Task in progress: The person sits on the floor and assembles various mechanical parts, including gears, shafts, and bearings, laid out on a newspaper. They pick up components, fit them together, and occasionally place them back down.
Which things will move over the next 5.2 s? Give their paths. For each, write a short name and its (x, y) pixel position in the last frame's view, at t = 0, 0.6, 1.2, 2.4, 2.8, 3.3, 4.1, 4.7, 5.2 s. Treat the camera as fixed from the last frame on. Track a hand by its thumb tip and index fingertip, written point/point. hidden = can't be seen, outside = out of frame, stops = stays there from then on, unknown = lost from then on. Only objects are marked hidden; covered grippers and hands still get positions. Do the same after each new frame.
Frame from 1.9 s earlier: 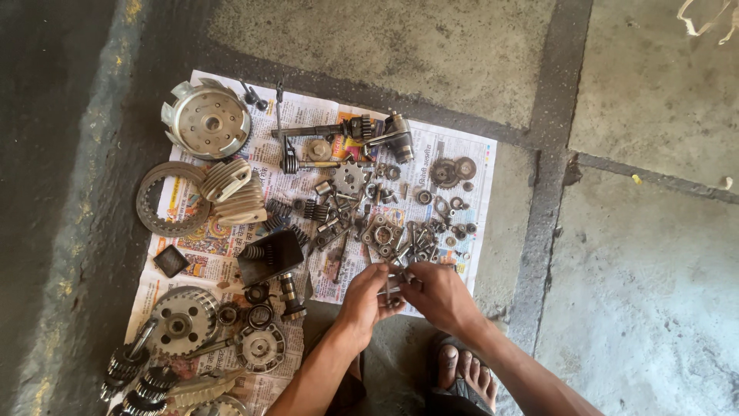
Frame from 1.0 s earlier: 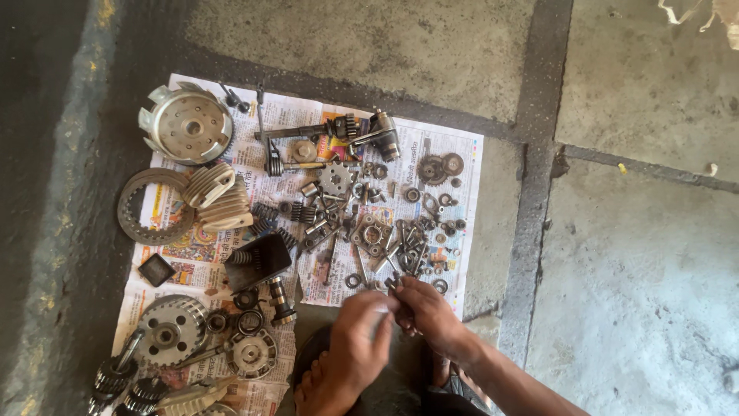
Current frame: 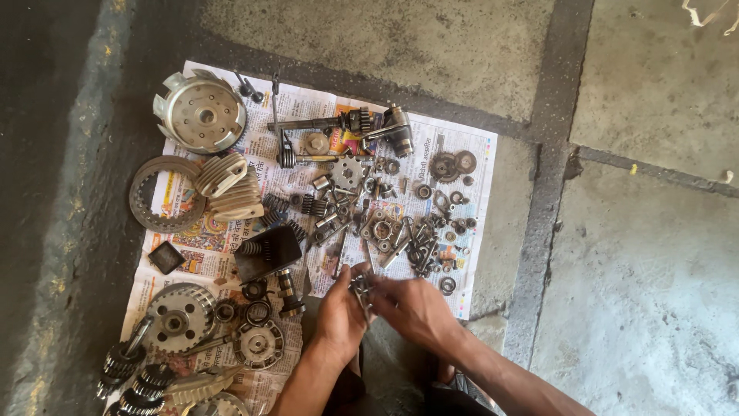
bunch of long metal bolts: (363, 295) (344, 302) (356, 303) (351, 299) (339, 299) (339, 294) (340, 284) (332, 280) (336, 279)
left hand: (345, 268)/(369, 267) (327, 269)/(350, 273) (347, 275)/(364, 275) (342, 268)/(356, 270) (318, 267)/(340, 267) (307, 264)/(334, 264) (308, 254)/(339, 258) stops
right hand: (381, 290)/(384, 298) (377, 262)/(383, 266) (418, 196)/(425, 189) (415, 238)/(412, 242) (357, 232)/(352, 234) (358, 273)/(355, 273) (355, 233)/(352, 233) (342, 197)/(348, 188) (359, 232)/(360, 233)

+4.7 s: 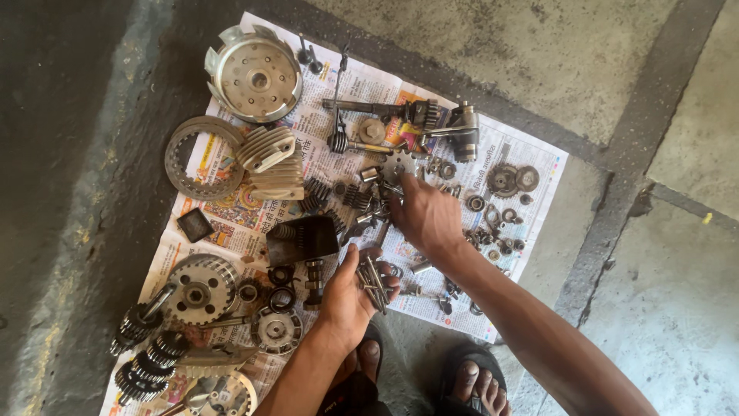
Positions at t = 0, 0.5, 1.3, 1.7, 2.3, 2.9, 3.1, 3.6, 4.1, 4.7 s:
bunch of long metal bolts: (372, 283) (376, 282) (378, 286) (390, 296) (379, 297) (372, 295) (378, 300) (393, 344) (343, 390) (345, 385)
left hand: (349, 246)/(379, 255) (354, 247)/(383, 255) (368, 250)/(383, 239) (386, 263)/(401, 257) (370, 261)/(390, 263) (366, 259)/(384, 259) (370, 263)/(387, 264) (381, 306)/(403, 305) (323, 352)/(344, 347) (327, 344)/(347, 338)
right hand: (396, 194)/(402, 186) (410, 238)/(409, 239) (444, 204)/(442, 201) (442, 297)/(432, 298) (397, 194)/(376, 164) (409, 183)/(409, 189) (431, 245)/(427, 244) (445, 260)/(433, 245) (383, 209)/(368, 204) (373, 206)/(375, 204)

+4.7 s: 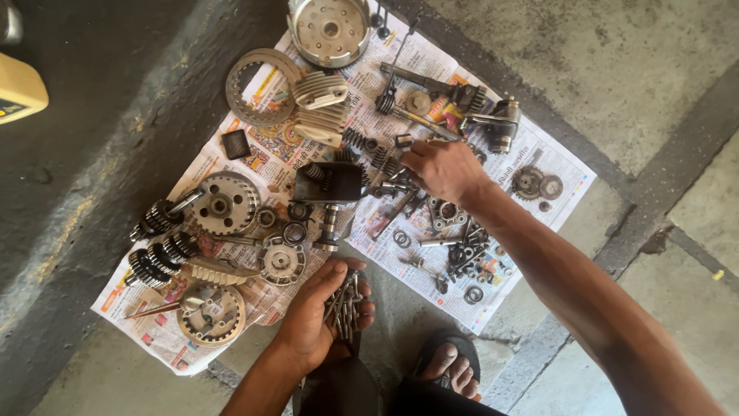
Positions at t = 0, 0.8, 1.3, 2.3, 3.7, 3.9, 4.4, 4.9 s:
bunch of long metal bolts: (344, 307) (421, 286) (388, 274) (449, 350) (436, 324) (435, 324) (441, 322) (455, 336)
left hand: (338, 266)/(357, 268) (419, 248)/(436, 259) (385, 238)/(401, 244) (457, 308)/(475, 336) (457, 317)/(470, 297) (457, 314)/(470, 296) (459, 302)/(473, 292) (470, 311)/(478, 322)
right hand: (411, 163)/(413, 161) (477, 269)/(467, 245) (450, 287)/(453, 286) (481, 331)/(486, 304) (496, 257)/(506, 249) (492, 258)/(501, 252) (486, 316)/(481, 313) (501, 295)/(497, 277)

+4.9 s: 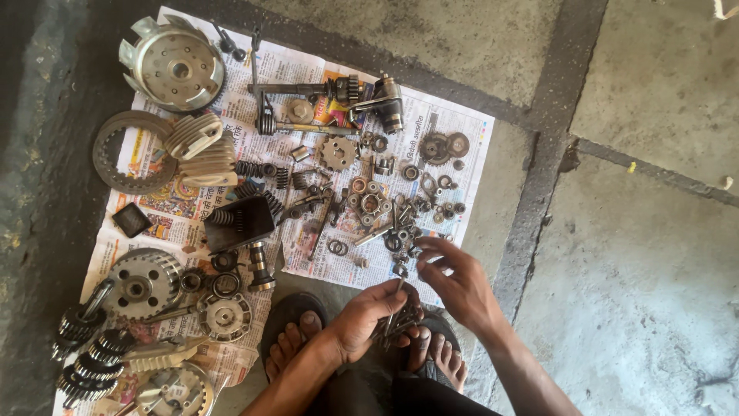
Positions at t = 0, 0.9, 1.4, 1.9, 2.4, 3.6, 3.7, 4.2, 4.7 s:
bunch of long metal bolts: (397, 320) (397, 326) (379, 308) (405, 281) (428, 291) (428, 326) (428, 326) (422, 338) (416, 334)
left hand: (401, 292)/(414, 298) (409, 313)/(417, 313) (384, 286)/(399, 274) (398, 261)/(414, 258) (438, 312)/(410, 258) (437, 388)/(415, 267) (444, 372)/(420, 261) (430, 352)/(435, 281) (430, 367)/(421, 280)
right hand: (419, 266)/(413, 250) (403, 292)/(395, 281) (433, 275)/(419, 255) (421, 291)/(418, 255) (436, 287)/(403, 285) (423, 305)/(411, 308) (422, 306)/(410, 306) (410, 317)/(401, 305) (401, 312)/(394, 301)

